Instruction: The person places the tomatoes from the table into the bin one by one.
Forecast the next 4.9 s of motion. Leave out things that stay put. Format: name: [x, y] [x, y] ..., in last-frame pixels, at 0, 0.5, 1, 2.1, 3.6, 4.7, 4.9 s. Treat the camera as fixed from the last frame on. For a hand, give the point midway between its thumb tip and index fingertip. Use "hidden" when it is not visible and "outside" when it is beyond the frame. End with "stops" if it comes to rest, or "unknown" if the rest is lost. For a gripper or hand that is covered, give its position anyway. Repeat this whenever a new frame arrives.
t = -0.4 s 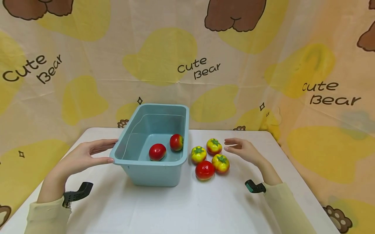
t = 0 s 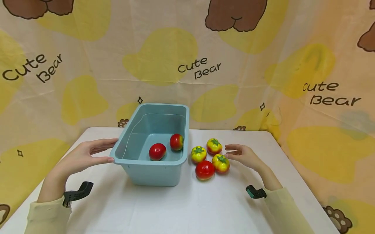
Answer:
red tomato with yellow top: [221, 164] [221, 164] [220, 163] [220, 163] [222, 162] [223, 151] [222, 148]
right hand: [224, 151] [221, 157] [219, 161] [218, 162] [221, 161] [222, 149] [221, 147]

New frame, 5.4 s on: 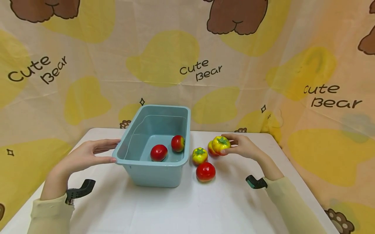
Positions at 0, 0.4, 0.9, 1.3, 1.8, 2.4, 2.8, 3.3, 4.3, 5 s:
red tomato with yellow top: [221, 146] [217, 141] [213, 136] [211, 133] [207, 128] [199, 124] [193, 121] [186, 119] [172, 116] [163, 114]
right hand: [220, 143] [216, 139] [211, 135] [209, 131] [205, 127] [197, 122] [191, 119] [185, 117] [169, 114] [160, 111]

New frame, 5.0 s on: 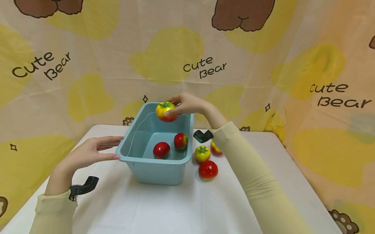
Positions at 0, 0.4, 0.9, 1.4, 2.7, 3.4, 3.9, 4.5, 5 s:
red tomato with yellow top: [166, 112] [158, 136] [149, 157] stops
right hand: [163, 109] [161, 106] [172, 110] [185, 116] [208, 133] [213, 144] [215, 151] [213, 161] [211, 164]

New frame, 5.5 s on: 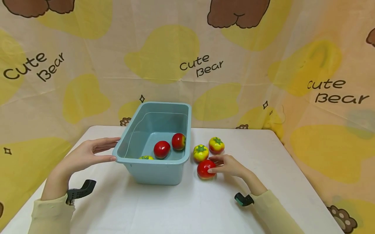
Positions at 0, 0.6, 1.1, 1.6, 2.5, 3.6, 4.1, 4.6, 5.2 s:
red tomato with yellow top: [206, 170] [207, 170] [207, 169] [209, 167] [212, 163] [213, 154] [212, 149] [213, 145] [212, 140]
right hand: [207, 165] [206, 167] [206, 167] [209, 165] [213, 161] [212, 152] [212, 147] [213, 143] [213, 138]

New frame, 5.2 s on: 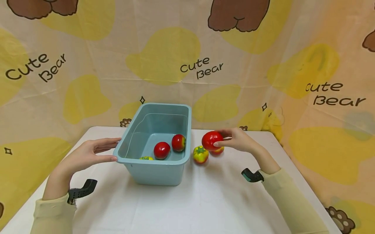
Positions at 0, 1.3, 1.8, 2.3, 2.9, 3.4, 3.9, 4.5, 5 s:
red tomato with yellow top: [212, 141] [208, 130] [205, 127] [202, 123] [197, 118] [192, 114] [188, 112] [184, 110] [179, 109]
right hand: [212, 139] [209, 129] [206, 125] [203, 121] [198, 115] [192, 112] [188, 109] [183, 108] [177, 107]

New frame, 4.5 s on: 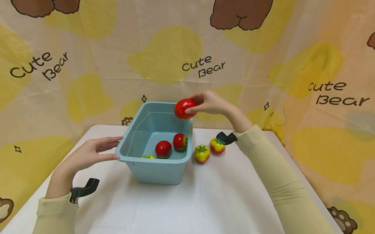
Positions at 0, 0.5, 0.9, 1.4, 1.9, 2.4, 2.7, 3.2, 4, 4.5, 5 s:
red tomato with yellow top: [186, 109] [180, 108] [175, 107] [169, 107] [167, 159] hidden hidden hidden hidden hidden hidden
right hand: [185, 107] [179, 106] [174, 105] [168, 104] [169, 103] [180, 107] [187, 109] [199, 114] [210, 123] [214, 129] [219, 133]

